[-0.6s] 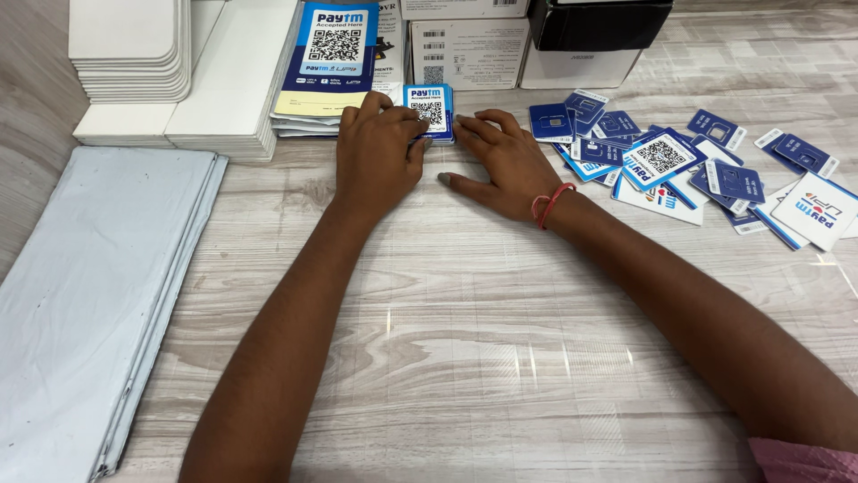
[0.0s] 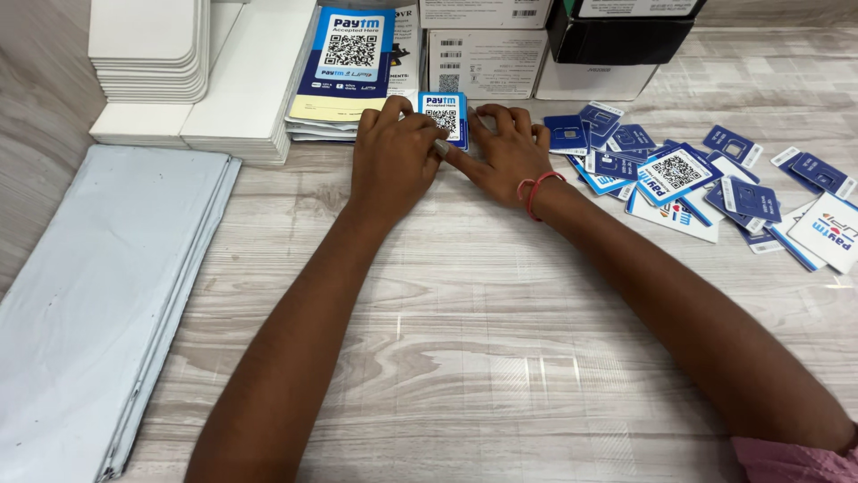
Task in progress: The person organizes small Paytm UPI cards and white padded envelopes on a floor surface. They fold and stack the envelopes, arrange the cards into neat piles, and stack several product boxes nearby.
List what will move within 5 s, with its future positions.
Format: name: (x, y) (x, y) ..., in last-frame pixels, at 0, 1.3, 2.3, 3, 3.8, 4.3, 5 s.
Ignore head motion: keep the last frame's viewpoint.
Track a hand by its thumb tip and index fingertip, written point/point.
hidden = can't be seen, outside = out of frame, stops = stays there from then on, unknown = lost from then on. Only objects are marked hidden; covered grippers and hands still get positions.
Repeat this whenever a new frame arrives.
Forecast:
small blue Paytm QR card: (674, 173) (674, 173) (673, 165) (712, 122) (487, 158) (477, 129) (446, 129)
left hand: (440, 151)/(446, 132) (456, 151)/(452, 108) (452, 148)/(451, 111) (449, 149)/(447, 117) (489, 197)/(476, 151) (478, 176)/(465, 123) (451, 162)/(433, 136)
right hand: (444, 153)/(467, 116) (556, 169)/(538, 102) (683, 177)/(705, 122) (739, 74)/(741, 72) (495, 120)/(487, 110) (487, 114)/(503, 82) (454, 159)/(461, 114)

